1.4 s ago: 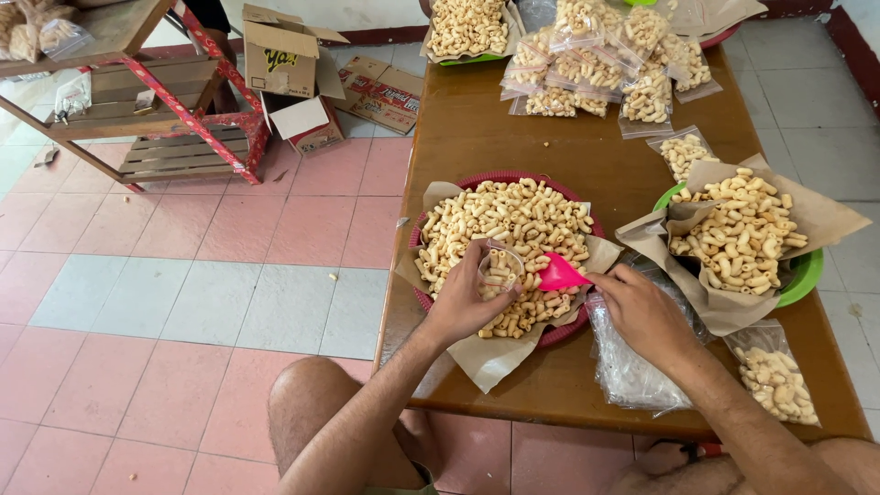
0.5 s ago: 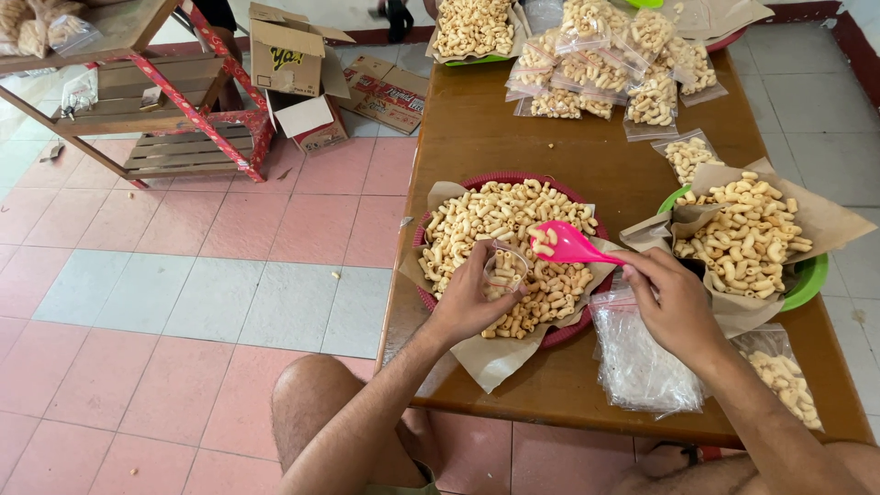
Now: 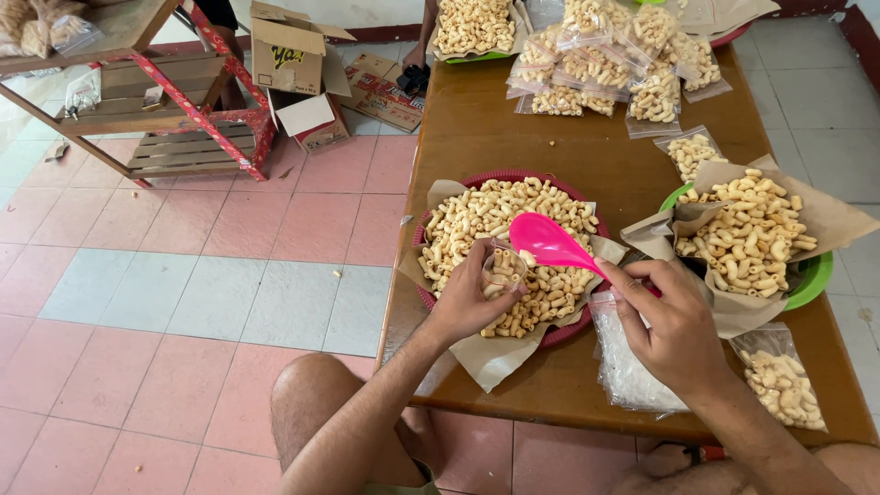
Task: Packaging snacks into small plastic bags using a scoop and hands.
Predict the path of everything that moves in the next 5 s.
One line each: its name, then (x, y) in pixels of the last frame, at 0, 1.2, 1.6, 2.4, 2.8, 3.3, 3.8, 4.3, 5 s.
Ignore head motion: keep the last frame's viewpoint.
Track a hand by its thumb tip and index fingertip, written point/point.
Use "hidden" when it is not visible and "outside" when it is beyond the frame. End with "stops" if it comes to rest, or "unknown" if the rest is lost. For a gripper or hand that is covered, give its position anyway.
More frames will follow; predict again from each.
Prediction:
pink plastic scoop: (549, 242) (567, 291) (569, 280) (577, 263) (569, 258) (565, 258) (564, 260) (547, 261) (553, 239)
left hand: (523, 296)/(505, 252) (522, 290)/(503, 253) (522, 291)/(503, 253) (513, 280)/(492, 246) (512, 279)/(492, 245) (513, 281)/(495, 247) (514, 281)/(496, 245) (514, 286)/(498, 246) (517, 291)/(496, 246)
right hand: (619, 287)/(601, 265) (609, 294)/(602, 290) (609, 291)/(601, 284) (625, 295)/(608, 276) (614, 301)/(594, 278) (613, 286)/(593, 268) (603, 292)/(586, 276) (589, 291)/(570, 271) (617, 278)/(592, 257)

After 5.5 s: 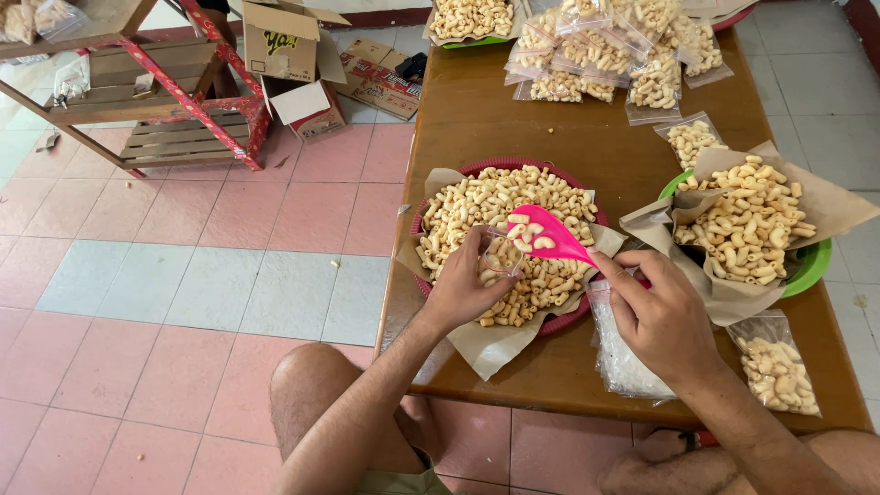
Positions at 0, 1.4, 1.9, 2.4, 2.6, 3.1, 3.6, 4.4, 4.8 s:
pink plastic scoop: (549, 235) (554, 285) (552, 271) (544, 264) (542, 260) (539, 249) (525, 229) (544, 219) (561, 270)
right hand: (618, 277)/(594, 258) (599, 295)/(583, 288) (598, 286)/(583, 275) (588, 286)/(573, 271) (579, 283)/(564, 266) (579, 277)/(564, 257) (602, 274)/(580, 245) (608, 272)/(588, 245) (604, 293)/(596, 273)

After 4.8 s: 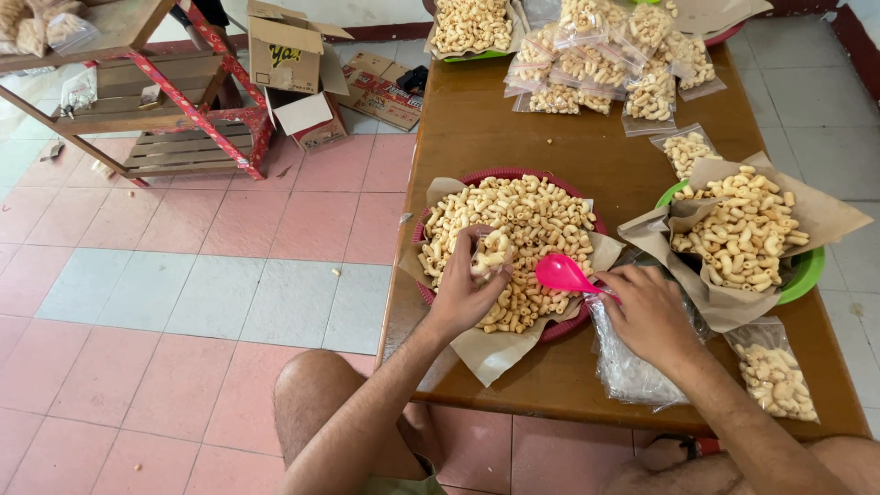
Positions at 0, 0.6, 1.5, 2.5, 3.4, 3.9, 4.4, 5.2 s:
small clear zip bag: (491, 256) (542, 282) (526, 278) (515, 279) (513, 284) (520, 284) (519, 288) (520, 294)
left hand: (511, 274)/(496, 236) (561, 325)/(528, 242) (534, 286)/(514, 249) (526, 284)/(520, 254) (529, 271)/(516, 277) (523, 269)/(513, 269) (516, 268)/(512, 265) (498, 258)/(504, 259)
right hand: (603, 300)/(596, 280) (536, 324)/(536, 276) (529, 309)/(536, 262) (536, 285)/(539, 258) (528, 274)/(531, 263) (542, 271)/(540, 271) (544, 268)/(540, 271) (554, 265)/(553, 257)

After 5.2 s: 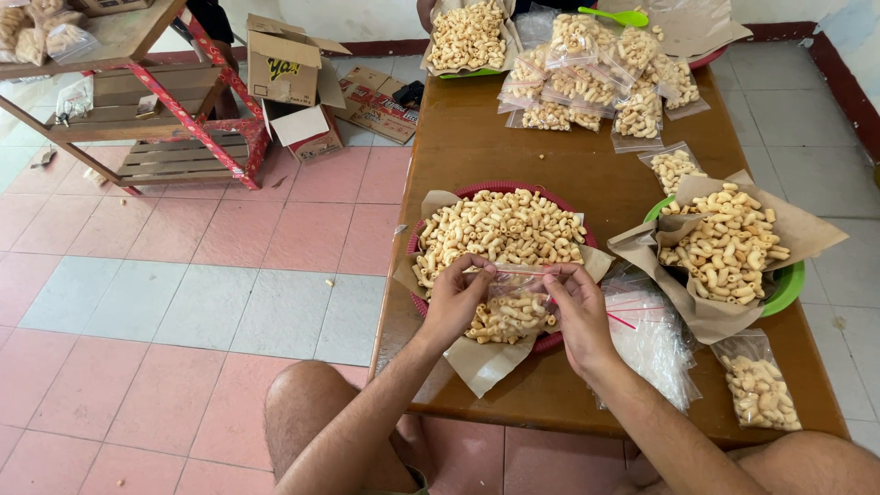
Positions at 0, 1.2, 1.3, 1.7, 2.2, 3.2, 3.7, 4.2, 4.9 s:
small clear zip bag: (513, 304) (516, 317) (516, 317) (522, 307) (562, 331) (778, 393) stops
left hand: (492, 269)/(497, 270) (518, 289)/(520, 289) (517, 287)/(519, 288) (497, 272)/(500, 274) (525, 295)/(528, 292) (451, 246)/(453, 239) (458, 248)/(456, 239) (462, 252)/(461, 240) (480, 261)/(475, 249)
right hand: (546, 276)/(545, 268) (528, 297)/(535, 297) (529, 294)/(535, 296) (562, 288)/(577, 291) (576, 317)/(572, 300) (714, 331)/(718, 332) (641, 355)/(660, 340) (638, 339)/(667, 310) (689, 313)/(690, 305)

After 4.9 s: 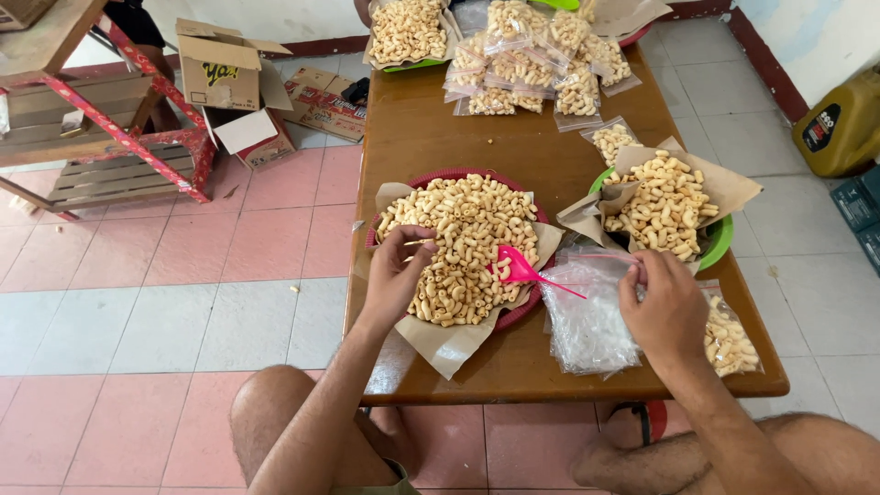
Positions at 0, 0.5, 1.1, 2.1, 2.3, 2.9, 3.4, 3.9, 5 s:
small clear zip bag: (601, 282) (530, 272) (491, 292) (489, 281) (509, 298) (499, 329) (487, 321) (488, 309) (448, 281)
left hand: (434, 243)/(429, 232) (501, 298)/(493, 249) (483, 270)/(486, 265) (475, 270)/(473, 271) (498, 291)/(494, 283) (508, 315)/(512, 307) (501, 317)/(498, 294) (500, 323)/(496, 290) (463, 318)/(455, 248)
right hand: (634, 272)/(633, 265) (560, 263)/(548, 264) (546, 270)/(531, 298) (617, 302)/(624, 305) (555, 292)/(555, 259) (522, 299)/(513, 281) (504, 322)/(501, 302) (507, 320)/(499, 310) (556, 299)/(549, 280)

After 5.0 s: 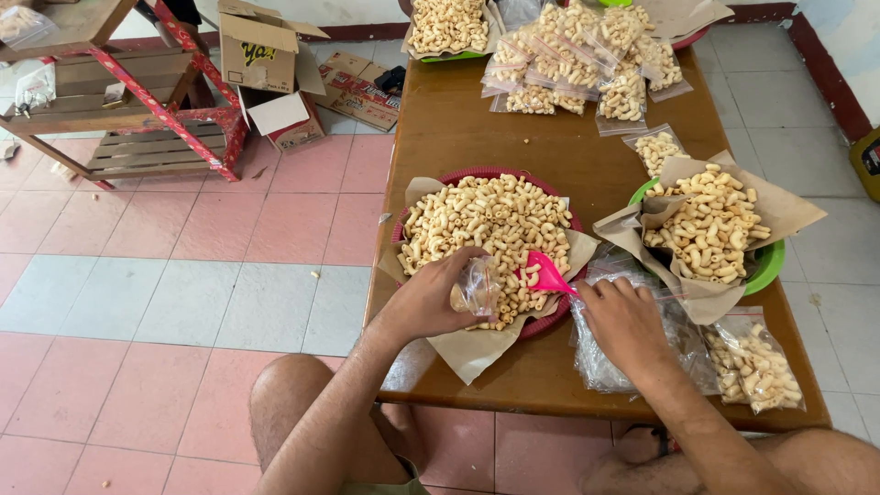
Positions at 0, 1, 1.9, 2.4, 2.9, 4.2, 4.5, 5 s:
pink plastic scoop: (547, 274) (540, 265) (553, 262) (556, 278) (541, 271) (533, 235) (539, 260) (540, 257)
small clear zip bag: (477, 287) (469, 281) (471, 282) (472, 283) (470, 280) (457, 258) (458, 257) (464, 265)
left hand: (490, 327)/(487, 254) (483, 306)/(469, 256) (483, 307)/(468, 257) (482, 308)/(469, 259) (483, 307)/(468, 257) (479, 272)/(451, 236) (479, 277)/(450, 234) (481, 282)/(456, 243)
right hand: (585, 313)/(579, 293) (580, 296)/(567, 285) (590, 286)/(582, 278) (587, 294)/(578, 292) (581, 295)/(570, 287) (587, 278)/(578, 255) (569, 282)/(563, 278) (577, 281)/(567, 272)

